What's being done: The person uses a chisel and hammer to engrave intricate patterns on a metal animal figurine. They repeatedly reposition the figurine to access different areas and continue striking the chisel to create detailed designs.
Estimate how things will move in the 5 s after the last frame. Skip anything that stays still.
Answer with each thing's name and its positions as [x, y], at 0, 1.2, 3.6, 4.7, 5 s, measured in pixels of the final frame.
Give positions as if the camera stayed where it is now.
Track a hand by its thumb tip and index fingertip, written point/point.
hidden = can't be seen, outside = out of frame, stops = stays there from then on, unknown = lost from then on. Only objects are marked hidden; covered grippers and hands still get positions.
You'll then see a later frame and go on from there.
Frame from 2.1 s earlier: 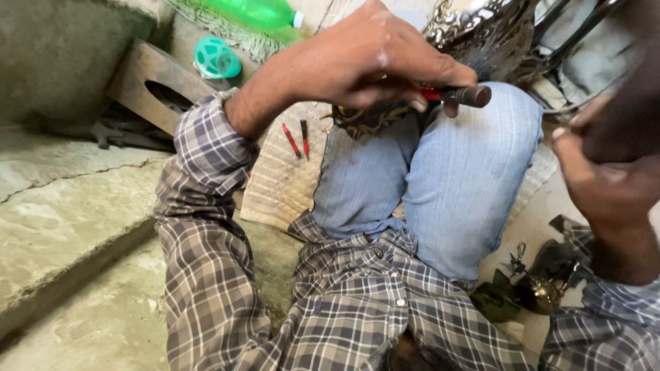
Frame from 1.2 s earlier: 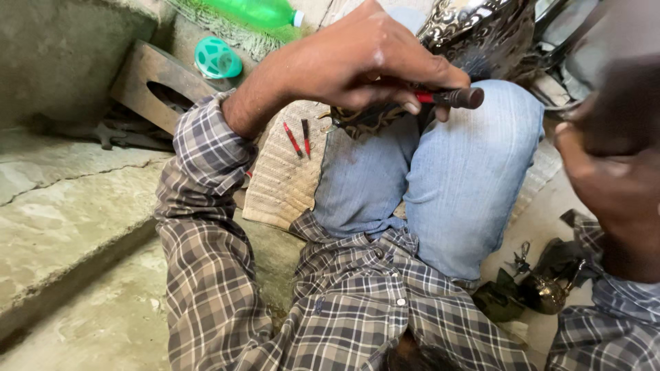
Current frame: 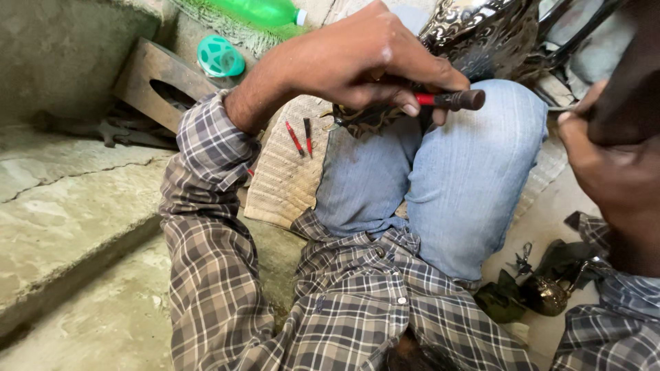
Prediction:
red-banded metal chisel: [435, 100] [376, 24] outside hidden hidden
dark wooden mallet bar: [629, 82] hidden [518, 147] [614, 186] [642, 145]
large engraved metal animal figurine: [480, 36] [470, 45] outside [519, 44] [519, 44]
left hand: [414, 114]/[457, 81] [404, 38]/[405, 10] outside [529, 13]/[543, 9] [521, 14]/[534, 14]
right hand: [567, 130]/[592, 108] [470, 172]/[494, 153] [615, 92]/[619, 93] [524, 205]/[578, 182] [527, 178]/[606, 157]

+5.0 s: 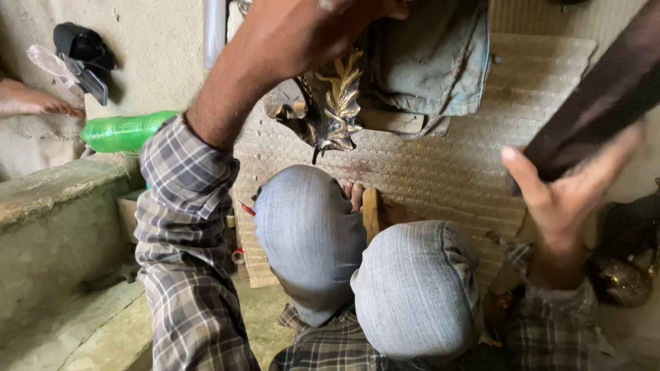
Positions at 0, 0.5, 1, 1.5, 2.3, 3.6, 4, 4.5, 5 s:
red-banded metal chisel: hidden [406, 4] [405, 7] [402, 9] [391, 5] [376, 14] [369, 14] [386, 2] [369, 9]
dark wooden mallet bar: [593, 103] [587, 63] [557, 44] [610, 53] [559, 36] [610, 27] outside outside outside
left hand: [372, 17]/[387, 8] [379, 22]/[393, 12] [379, 22]/[395, 13] [376, 22]/[391, 16] [367, 28]/[382, 12] [368, 30]/outside [374, 17]/outside [381, 12]/outside [376, 11]/outside
right hand: [517, 152]/[610, 92] [547, 109]/[617, 61] [568, 98]/[639, 47] [574, 84]/[603, 43] [567, 92]/[583, 68] [579, 74]/[584, 33] [569, 54]/outside [587, 48]/outside [596, 35]/outside

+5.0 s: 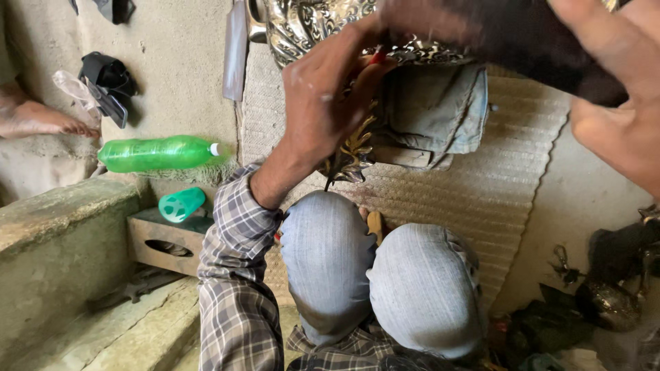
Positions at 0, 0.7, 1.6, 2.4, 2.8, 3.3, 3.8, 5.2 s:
red-banded metal chisel: [379, 56] [374, 50] [369, 59] [375, 71] [378, 71] [383, 72] [385, 73] [390, 69]
dark wooden mallet bar: [505, 39] [569, 25] [470, 12] [460, 23] [500, 8] [559, 19] [473, 35] hidden
left hand: [385, 56]/[388, 20] [371, 51]/[371, 12] [371, 57]/[369, 29] [377, 78]/[375, 35] [385, 80]/[385, 39] [388, 82]/[387, 44] [385, 77]/[386, 37] [388, 82]/[392, 36]
right hand: [578, 84]/[583, 33] [562, 64]/[544, 5] [576, 59]/outside [555, 73]/outside [541, 77]/outside [572, 89]/[602, 4] [564, 88]/outside unknown

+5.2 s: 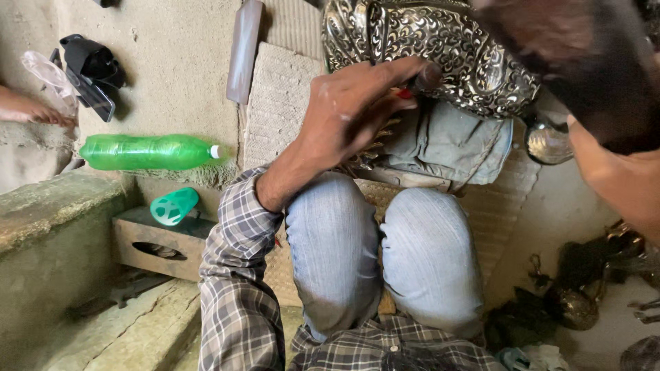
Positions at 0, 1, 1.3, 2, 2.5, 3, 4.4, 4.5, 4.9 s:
red-banded metal chisel: [409, 91] [419, 74] [425, 73] [428, 71] [435, 68] [433, 71] [432, 73] stops
dark wooden mallet bar: hidden [543, 49] [615, 33] [555, 44] [646, 11] [570, 25] outside [571, 24] [554, 23]
left hand: [404, 101]/[417, 61] [410, 86]/[440, 45] [416, 87]/[444, 45] [422, 85]/[450, 37] [423, 84]/[450, 36] [422, 83]/[452, 38] [429, 86]/[448, 42] stops

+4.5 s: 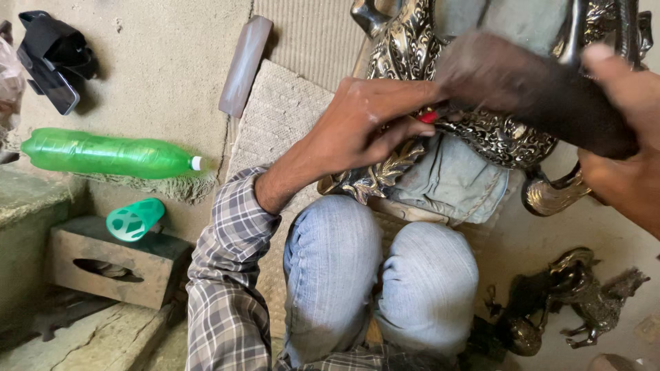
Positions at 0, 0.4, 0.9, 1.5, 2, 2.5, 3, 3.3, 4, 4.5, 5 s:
red-banded metal chisel: [432, 116] [430, 117] [427, 108] [421, 107] [413, 116] [410, 115] [406, 118] [403, 119] [399, 121] [397, 126] [398, 129]
dark wooden mallet bar: [536, 93] [528, 90] [555, 65] [534, 58] [609, 41] [526, 47] [516, 55] [531, 54] [500, 82] [531, 55] [498, 87]
left hand: [428, 127]/[451, 92] [426, 124]/[451, 89] [426, 126]/[444, 82] [422, 127]/[431, 78] [418, 132]/[421, 86] [414, 130]/[414, 86] [409, 131]/[407, 87] [406, 133]/[400, 89] [405, 136]/[397, 89] [401, 140]/[396, 99] [404, 143]/[399, 102]
right hand: [579, 134]/[592, 107] [592, 119]/[593, 69] [593, 121]/[604, 49] [594, 112]/[591, 41] [596, 111]/[586, 38] [592, 111]/[576, 37] [591, 110]/[569, 36] [587, 110]/[560, 35] [588, 110]/[553, 36] [588, 111]/[548, 38] [586, 118]/[543, 48]

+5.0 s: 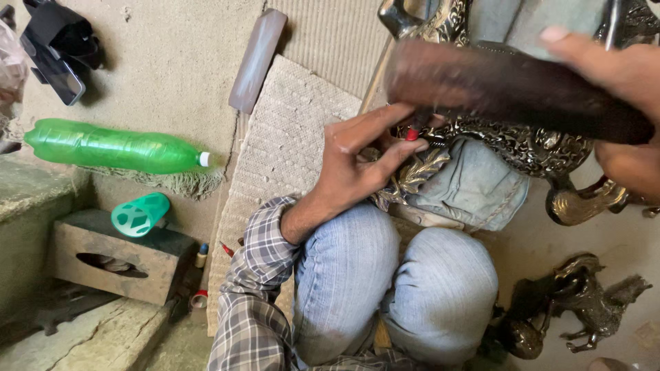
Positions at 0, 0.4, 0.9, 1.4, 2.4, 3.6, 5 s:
red-banded metal chisel: [414, 131] [414, 132] [416, 133] [413, 142] [418, 144] [420, 151] [440, 159]
dark wooden mallet bar: [516, 91] [521, 91] [567, 67] [517, 109] [537, 103] [605, 80] outside
left hand: [418, 146]/[416, 103] [418, 147]/[416, 104] [418, 149]/[420, 107] [421, 156]/[423, 119] [421, 161]/[424, 119] [421, 170]/[427, 133] [437, 174]/[461, 132]
right hand: [604, 126]/[565, 53] [585, 128]/[562, 49] [592, 128]/[576, 61] [598, 136]/[577, 78] [598, 135]/[573, 85] [609, 155]/[579, 97] [618, 249]/[613, 217]

